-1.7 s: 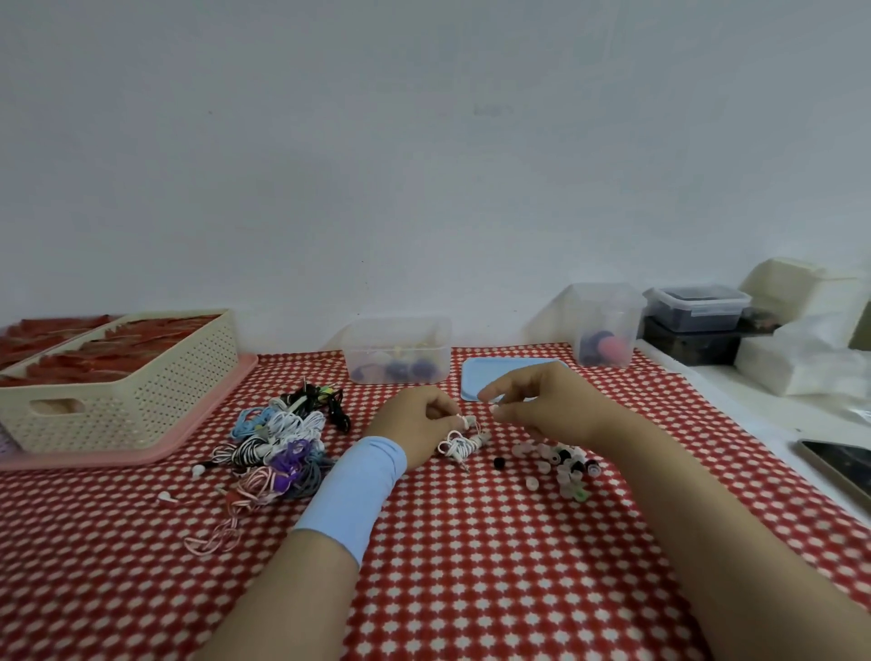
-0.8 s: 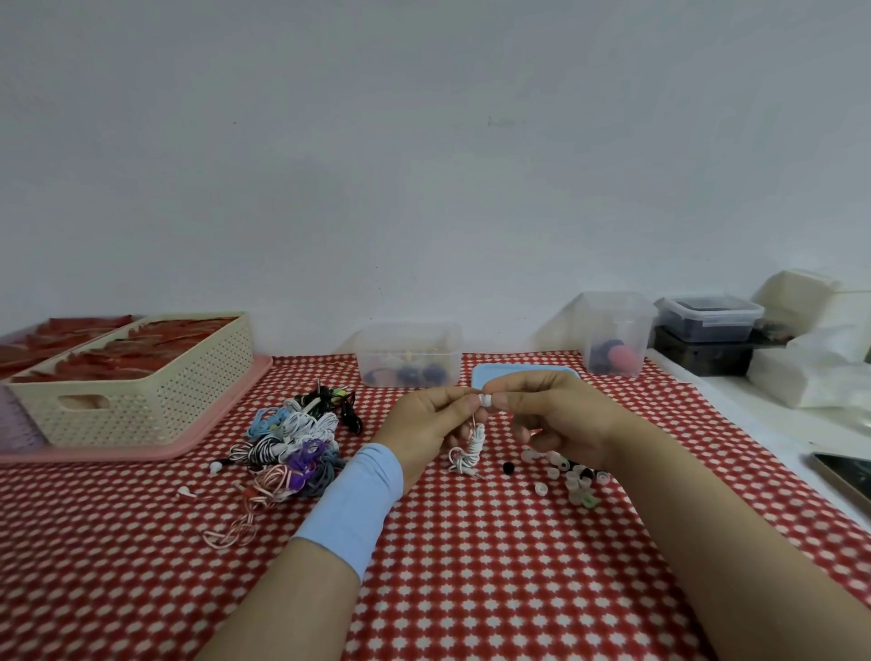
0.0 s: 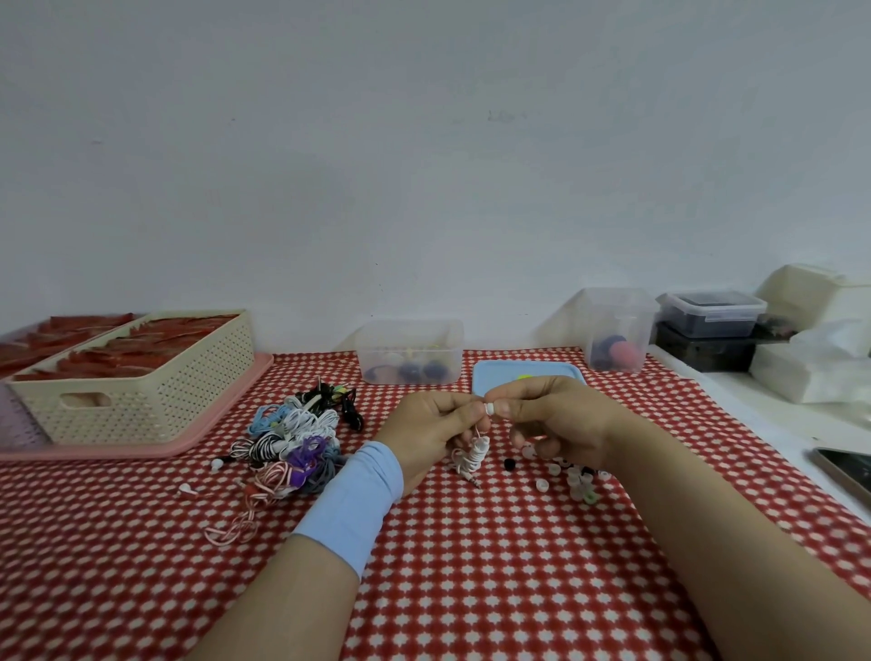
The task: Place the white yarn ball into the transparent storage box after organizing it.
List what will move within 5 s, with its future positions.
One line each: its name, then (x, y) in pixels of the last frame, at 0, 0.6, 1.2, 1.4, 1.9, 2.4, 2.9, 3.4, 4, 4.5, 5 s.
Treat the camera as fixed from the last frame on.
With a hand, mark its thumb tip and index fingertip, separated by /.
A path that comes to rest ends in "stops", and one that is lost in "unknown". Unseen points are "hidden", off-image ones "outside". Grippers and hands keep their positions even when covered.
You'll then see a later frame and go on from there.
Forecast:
white coiled earphones: (471, 454) (473, 451) (471, 451) (472, 452) (482, 461) (488, 450) (480, 450) (475, 449) (477, 450) (487, 450) (486, 454)
white ear tip: (542, 484) (542, 484) (542, 484) (542, 484) (542, 484) (542, 484) hidden hidden (480, 407) (482, 395) (488, 402)
left hand: (482, 407)/(496, 414) (481, 400)/(491, 401) (482, 399)/(489, 400) (486, 405)/(495, 413) (495, 412)/(505, 417) (476, 414)/(478, 402) (470, 414)/(462, 401) (450, 406)/(449, 378) (463, 406)/(472, 399) (475, 391)/(489, 391) (480, 409)/(490, 402)
right hand: (493, 411)/(481, 411) (492, 405)/(489, 400) (487, 400)/(478, 396) (498, 403)/(478, 406) (498, 416)/(486, 423) (520, 462)/(519, 454) (505, 420)/(505, 425) (494, 406)/(488, 413) (483, 407)/(480, 408) (489, 392)/(474, 393) (491, 407)/(478, 411)

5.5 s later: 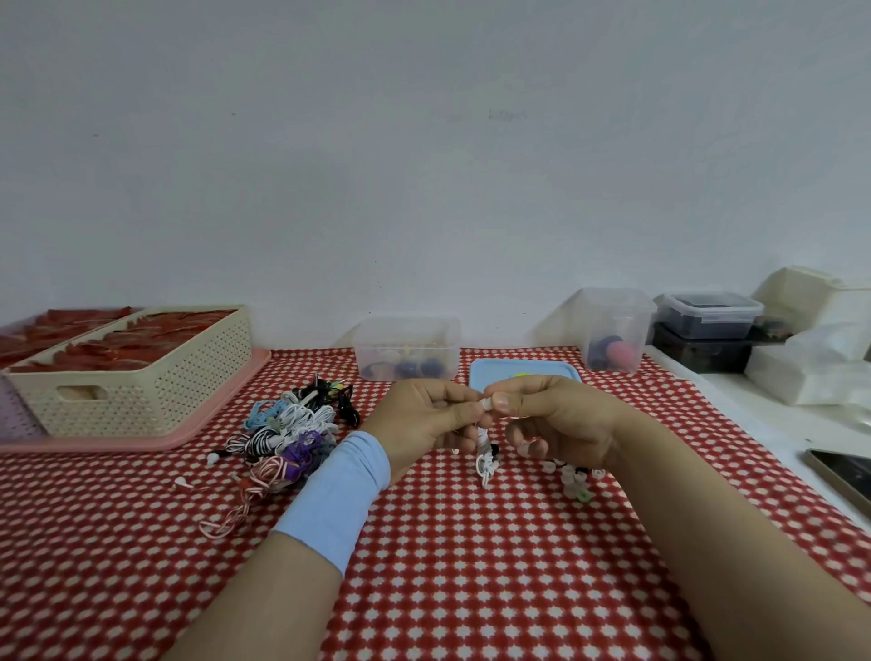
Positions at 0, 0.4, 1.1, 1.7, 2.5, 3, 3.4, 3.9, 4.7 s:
white coiled earphones: (485, 458) (476, 447) (475, 452) (466, 453) (479, 465) (448, 437) (419, 402) (422, 395) (407, 321)
white ear tip: (486, 403) (477, 389) (478, 396) (477, 402) (475, 410) (439, 379) (404, 354) (376, 366) hidden
left hand: (481, 412)/(486, 405) (474, 395)/(478, 391) (471, 399)/(480, 401) (475, 408)/(475, 395) (470, 412)/(474, 406) (442, 384)/(444, 355) (412, 370)/(410, 352) (385, 382)/(386, 366) (393, 308)/(392, 295)
right hand: (486, 407)/(478, 412) (484, 387)/(478, 386) (480, 395)/(473, 389) (478, 396)/(475, 395) (479, 406)/(469, 408) (437, 422)/(448, 421) (414, 404)/(414, 394) (413, 385)/(411, 386) (410, 304)/(413, 295)

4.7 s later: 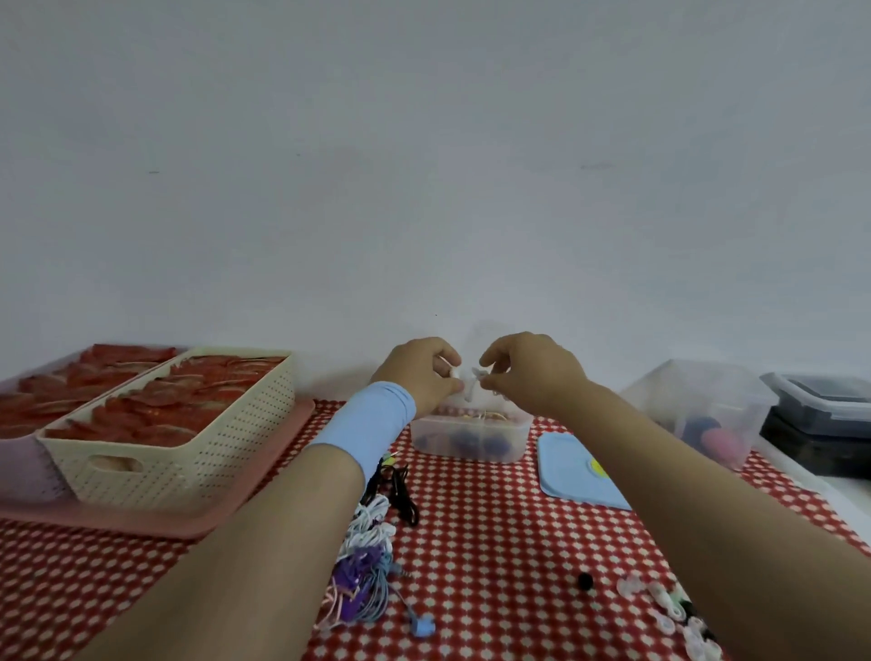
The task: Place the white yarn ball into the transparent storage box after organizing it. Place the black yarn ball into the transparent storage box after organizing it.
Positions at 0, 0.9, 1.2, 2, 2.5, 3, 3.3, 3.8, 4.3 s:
white coiled earphones: (472, 390) (480, 408) stops
black coiled earphones: (403, 497) (394, 484) (387, 471) (530, 498) (532, 542) (538, 569) (542, 567) (560, 556) (558, 568)
black ear tip: (585, 582) (585, 582) (585, 582) (585, 582) (585, 582) (584, 535) (584, 506) (568, 503) (563, 522)
left hand: (462, 380)/(460, 363) (373, 479)/(385, 458) (358, 474)/(384, 442) (516, 468)/(518, 452) (518, 507)/(527, 499) (552, 546)/(562, 537) (549, 506)/(560, 480) (556, 505)/(570, 493) (553, 520)/(565, 509)
right hand: (480, 374)/(482, 362) (387, 487)/(412, 475) (416, 470)/(409, 472) (522, 429)/(529, 410) (572, 545)/(572, 545) (583, 537)/(574, 541) (592, 507)/(582, 508) (583, 501)/(569, 496) (578, 530)/(568, 525)

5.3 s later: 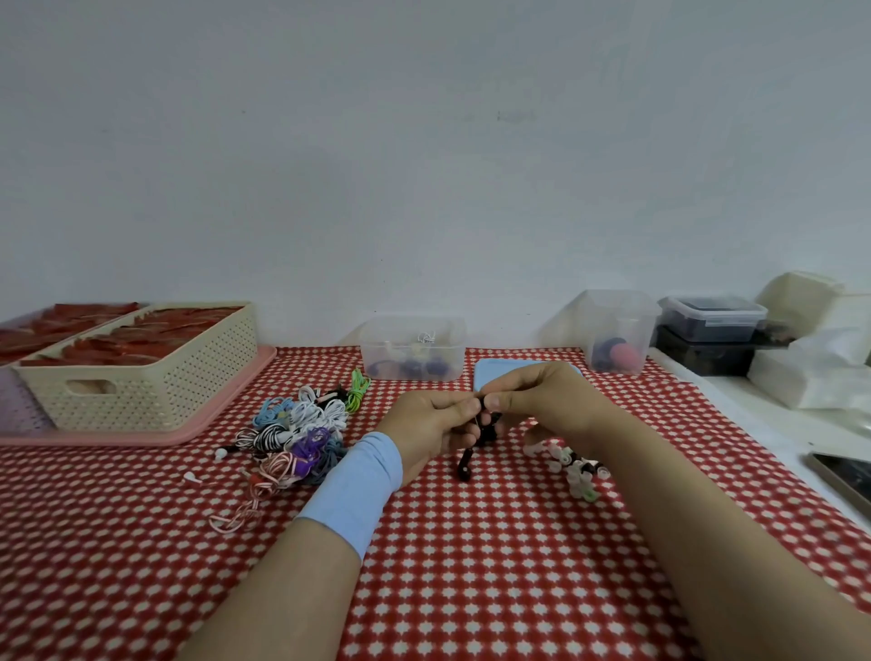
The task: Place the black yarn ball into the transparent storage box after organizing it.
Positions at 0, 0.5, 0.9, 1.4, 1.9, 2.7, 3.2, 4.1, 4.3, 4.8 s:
black coiled earphones: (480, 433) (482, 432) (488, 432) (492, 429) (490, 430) (480, 434) (474, 434) (461, 426) (454, 426) (471, 430)
left hand: (476, 408)/(489, 403) (477, 398)/(483, 396) (486, 404)/(490, 403) (490, 421)/(484, 399) (488, 417)/(485, 396) (459, 420)/(450, 403) (444, 399)/(451, 388) (427, 389)/(436, 376) (424, 384)/(435, 370) (457, 392)/(470, 381)
right hand: (486, 400)/(479, 398) (484, 400)/(475, 387) (487, 400)/(481, 394) (568, 446)/(558, 442) (566, 452)/(554, 446) (499, 451)/(489, 446) (494, 431)/(486, 420) (472, 460)/(461, 447) (470, 424)/(466, 423) (472, 383)/(463, 381)

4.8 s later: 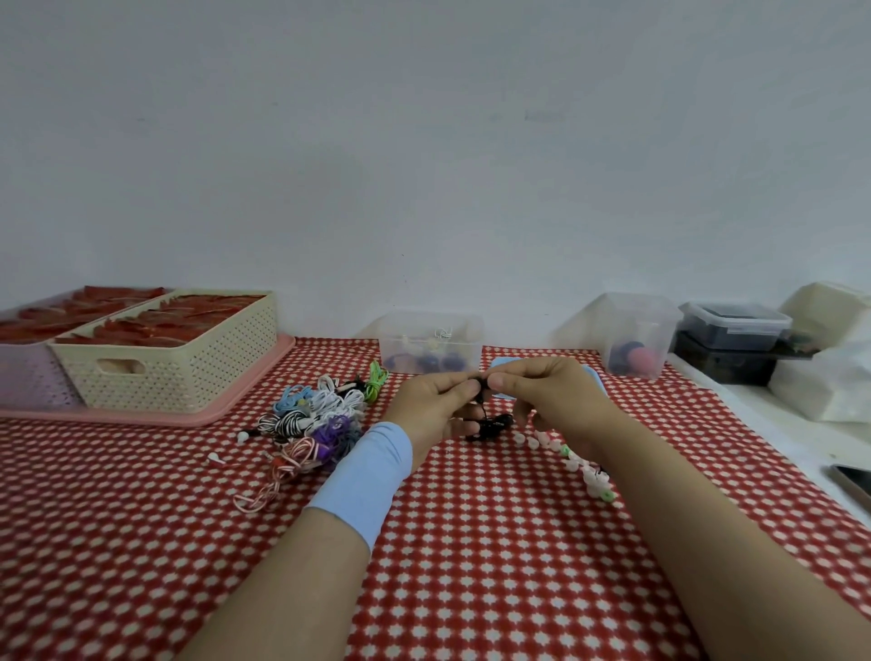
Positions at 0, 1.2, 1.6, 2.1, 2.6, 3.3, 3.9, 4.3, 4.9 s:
black coiled earphones: (490, 425) (485, 434) (488, 440) (489, 439) (489, 438) (494, 440) (480, 437) (484, 430) (481, 387)
left hand: (476, 386)/(490, 376) (480, 385)/(490, 387) (485, 392)/(492, 391) (488, 396)/(486, 384) (484, 389)/(493, 379) (490, 392)/(495, 383) (468, 390)/(469, 374) (468, 405)/(473, 382) (448, 385)/(451, 368)
right hand: (493, 378)/(484, 376) (497, 389)/(489, 382) (496, 397)/(492, 389) (498, 387)/(491, 383) (504, 381)/(489, 382) (501, 385)/(491, 388) (485, 444)/(472, 422) (487, 442)/(480, 424) (483, 390)/(476, 377)

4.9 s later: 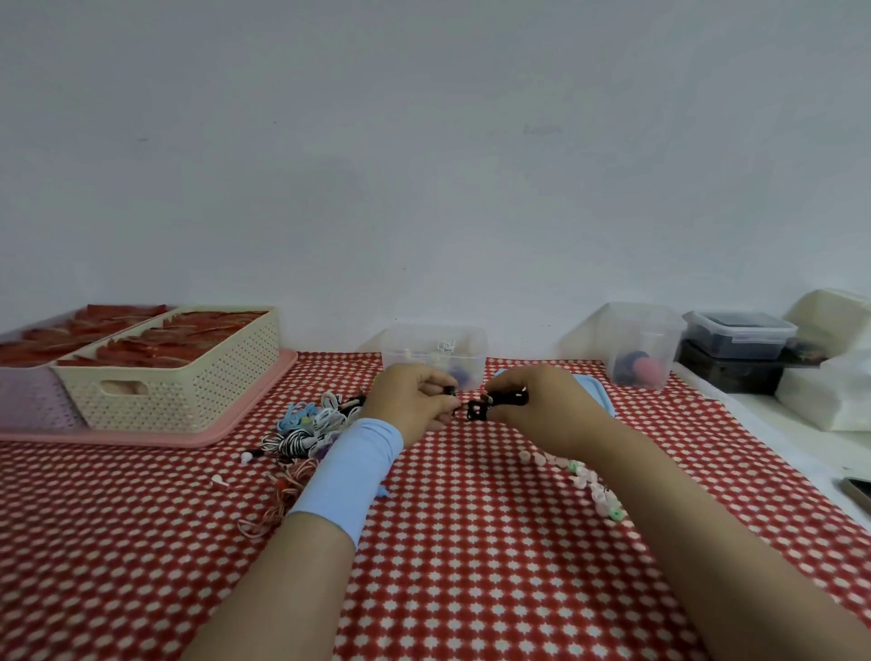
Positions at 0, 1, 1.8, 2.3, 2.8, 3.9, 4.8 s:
black coiled earphones: (486, 403) (438, 364) stops
black earphones with gold plug: (351, 405) (351, 405) (342, 374) (418, 359) (427, 364) (494, 420) (515, 442)
pale pink coiled earphones: hidden hidden (337, 392) (395, 384) (400, 395) hidden (405, 420)
left hand: (453, 402)/(456, 385) (392, 326)/(403, 321) (337, 354)/(336, 364) (413, 324)/(418, 334) (414, 396)/(414, 392) (477, 404)/(495, 397) (502, 408)/(513, 407)
right hand: (489, 407)/(481, 393) (422, 330)/(412, 331) (356, 374)/(355, 371) (432, 375)/(419, 361) (430, 352)/(420, 356) (535, 406)/(524, 404) (585, 468)/(580, 464)

